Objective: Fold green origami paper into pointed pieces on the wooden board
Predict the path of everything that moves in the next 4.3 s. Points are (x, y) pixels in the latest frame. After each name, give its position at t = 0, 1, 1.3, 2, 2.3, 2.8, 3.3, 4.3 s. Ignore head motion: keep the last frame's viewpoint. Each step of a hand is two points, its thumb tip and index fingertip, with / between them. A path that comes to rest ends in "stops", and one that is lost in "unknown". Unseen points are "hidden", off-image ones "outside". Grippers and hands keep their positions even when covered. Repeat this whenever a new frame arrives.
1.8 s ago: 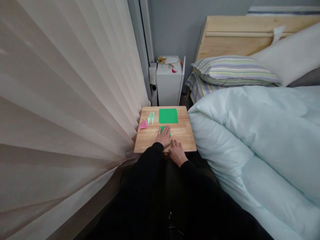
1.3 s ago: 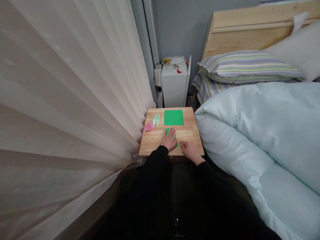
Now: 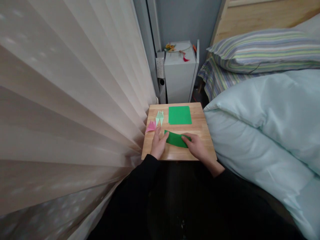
folded green origami paper: (177, 139) (178, 141) (178, 137) (176, 129) (176, 130) (176, 132) (173, 138) (173, 138)
left hand: (168, 133)/(164, 126) (177, 134)/(173, 123) (173, 130)/(175, 133) (175, 132)/(176, 133) (173, 129)/(175, 133) (174, 131)/(173, 134) (177, 132)/(176, 129) (181, 137)/(181, 132)
right hand: (180, 136)/(177, 139) (180, 134)/(174, 129) (183, 133)/(178, 133) (185, 131)/(182, 127) (186, 131)/(182, 127) (184, 133)/(181, 126) (174, 142)/(173, 130) (173, 143)/(172, 133)

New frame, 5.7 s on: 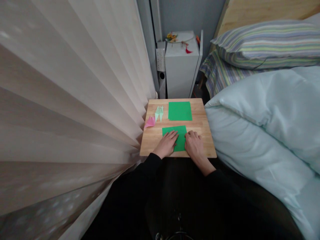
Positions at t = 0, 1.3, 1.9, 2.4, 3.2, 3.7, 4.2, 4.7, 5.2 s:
folded green origami paper: (177, 138) (176, 140) (178, 145) (179, 144) (180, 144) stops
left hand: (175, 146)/(181, 136) (179, 147)/(178, 142) (176, 148)/(182, 138) (182, 149)/(183, 137) (183, 148)/(184, 136) (181, 146)/(183, 136) stops
right hand: (188, 139)/(184, 138) (182, 139)/(185, 139) (185, 144)/(187, 145) (186, 147)/(187, 149) stops

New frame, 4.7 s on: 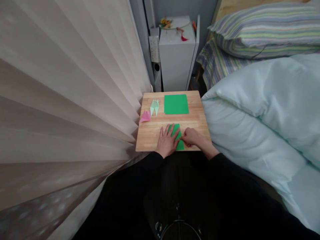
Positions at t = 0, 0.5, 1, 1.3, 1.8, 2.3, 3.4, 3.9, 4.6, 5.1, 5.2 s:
right hand: (181, 139)/(184, 144) (183, 139)/(185, 142) (185, 139)/(186, 144) (184, 140)/(185, 143) (184, 140)/(184, 143) (182, 140)/(185, 143) (182, 145)/(184, 147) (182, 145)/(184, 148) (187, 137)/(188, 140) (184, 130)/(185, 134) (183, 129)/(185, 132)

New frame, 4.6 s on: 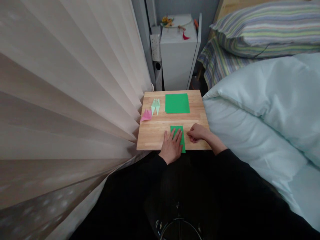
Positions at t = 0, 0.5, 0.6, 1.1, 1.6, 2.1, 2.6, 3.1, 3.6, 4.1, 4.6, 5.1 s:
folded green origami paper: (178, 138) (179, 138) (180, 138) (179, 138) (178, 137) (176, 132) (176, 130) (176, 130) (175, 130) (176, 129) (176, 131) (179, 133)
left hand: (182, 145)/(183, 133) (183, 145)/(182, 130) (183, 144)/(182, 129) (184, 140)/(182, 128) (177, 137)/(175, 126) (174, 134)/(173, 123) (166, 134)/(173, 125) (167, 132)/(172, 125) (167, 132)/(172, 124) (171, 134)/(173, 125) (173, 138)/(171, 121) (175, 146)/(178, 138)
right hand: (188, 136)/(189, 139) (185, 129)/(186, 133) (184, 128)/(185, 131) (182, 127)/(185, 133) (182, 129)/(187, 134) (177, 136)/(171, 129) (180, 134)/(172, 126) (178, 134)/(170, 128) (178, 139)/(169, 135) (180, 139)/(172, 137) (179, 139)/(174, 129) (180, 145)/(177, 136)

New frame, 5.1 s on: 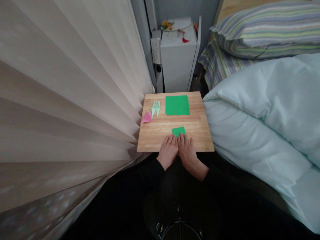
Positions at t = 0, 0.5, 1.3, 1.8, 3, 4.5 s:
left hand: (175, 149)/(178, 140) (169, 131)/(168, 129) unknown
right hand: (181, 147)/(177, 138) (187, 133)/(188, 134) (183, 129)/(184, 134) (183, 128)/(184, 133) (184, 118)/(186, 123) (178, 119)/(184, 125)

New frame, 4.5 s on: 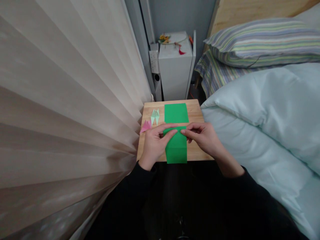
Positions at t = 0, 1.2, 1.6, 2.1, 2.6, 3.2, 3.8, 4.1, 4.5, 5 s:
folded green origami paper: (177, 144) (178, 139) (171, 139) (175, 144) stops
left hand: (177, 130)/(177, 126) (184, 138)/(179, 128) (175, 132)/(170, 130) (175, 145)/(176, 136) (178, 150)/(177, 138) (178, 149)/(177, 137) (177, 147)/(175, 135) (174, 145)/(171, 133) (170, 143)/(170, 132) (171, 147)/(172, 136)
right hand: (178, 132)/(184, 136) (182, 126)/(187, 132) (175, 138)/(179, 142) (180, 141)/(181, 146) (184, 150)/(188, 149) (180, 148)/(179, 140) (180, 147)/(179, 140) (179, 149)/(179, 139) (181, 147)/(180, 141) (176, 148)/(170, 141)

